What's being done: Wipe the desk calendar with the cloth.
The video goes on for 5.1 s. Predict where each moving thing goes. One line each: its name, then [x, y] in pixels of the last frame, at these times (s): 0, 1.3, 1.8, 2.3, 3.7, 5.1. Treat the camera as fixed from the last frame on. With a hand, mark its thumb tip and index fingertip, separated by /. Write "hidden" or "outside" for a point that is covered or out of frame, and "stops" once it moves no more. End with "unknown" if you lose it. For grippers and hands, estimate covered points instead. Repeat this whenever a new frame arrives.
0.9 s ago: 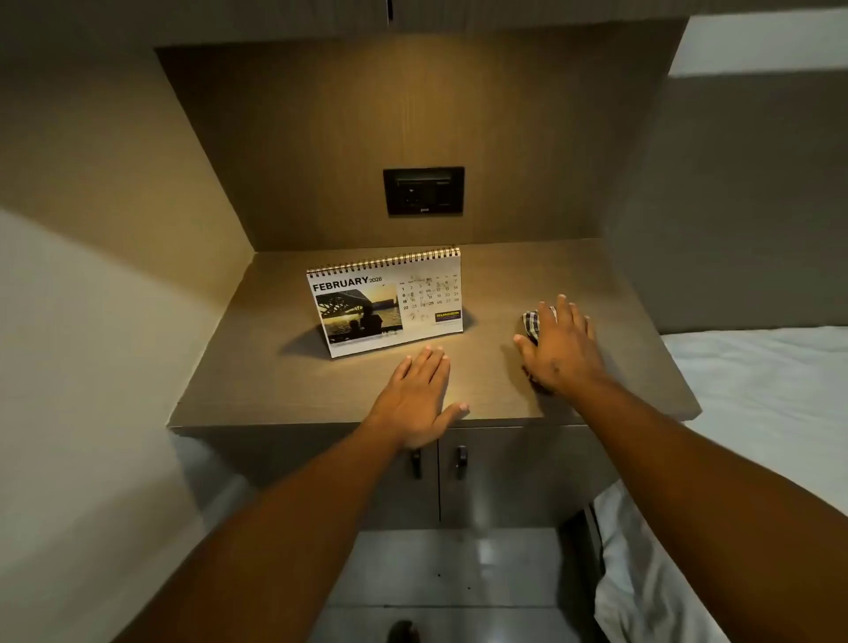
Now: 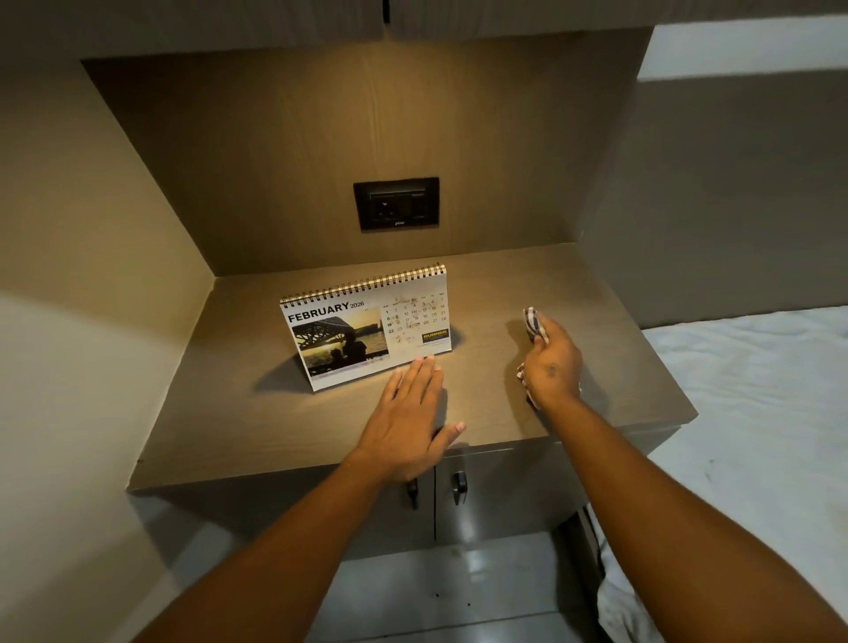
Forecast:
spiral-bound desk calendar: [372, 329] [372, 322] [371, 321] [372, 320] [373, 317] [363, 312]
checkered cloth: [533, 349] [406, 292] [404, 294] [374, 327] [390, 302] [428, 356]
left hand: [463, 417]/[439, 363] [375, 292]/[379, 269] [374, 291]/[377, 267] [375, 290]/[382, 265] [373, 290]/[380, 258] [360, 285]/[372, 253]
right hand: [543, 342]/[537, 316] [404, 309]/[426, 281] [402, 313]/[418, 280] [361, 339]/[391, 308] [391, 317]/[414, 288] [397, 367]/[405, 329]

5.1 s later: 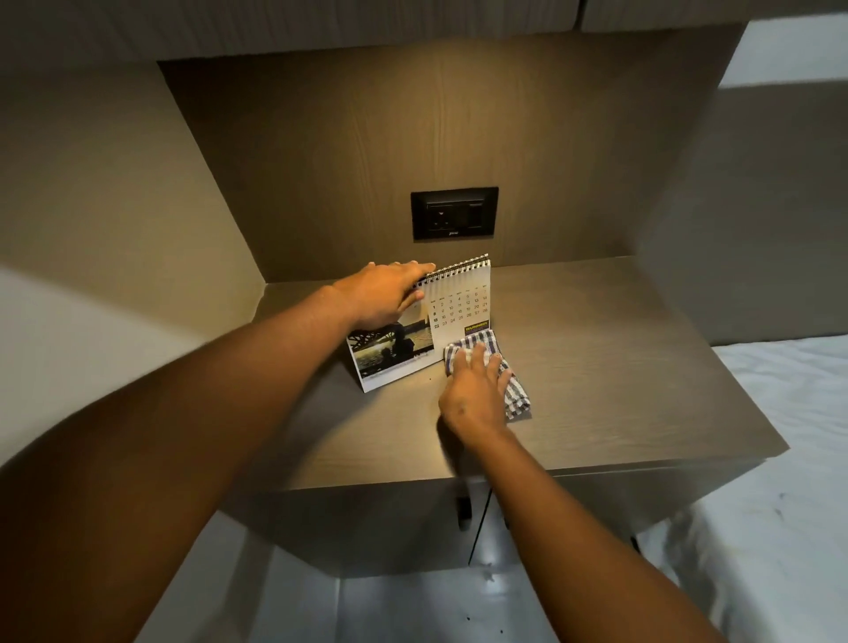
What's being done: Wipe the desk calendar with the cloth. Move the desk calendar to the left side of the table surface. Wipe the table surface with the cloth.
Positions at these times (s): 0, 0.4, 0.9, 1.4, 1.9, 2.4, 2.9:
spiral-bound desk calendar: [423, 323] [422, 325] [374, 313] [305, 306] stops
checkered cloth: [493, 373] [472, 394] [472, 394] [472, 394] [472, 394] [472, 394] [486, 376]
left hand: [422, 296]/[433, 263] [348, 257]/[305, 256] [304, 265]/[312, 295] [225, 263]/[237, 280] [231, 256]/[234, 282] [417, 363]/[400, 327] [443, 396]/[426, 364]
right hand: [454, 382]/[462, 342] [494, 269]/[505, 281] [428, 245]/[441, 262] [348, 243]/[367, 263] [340, 245]/[374, 261] [431, 333]/[445, 315] [461, 382]/[461, 353]

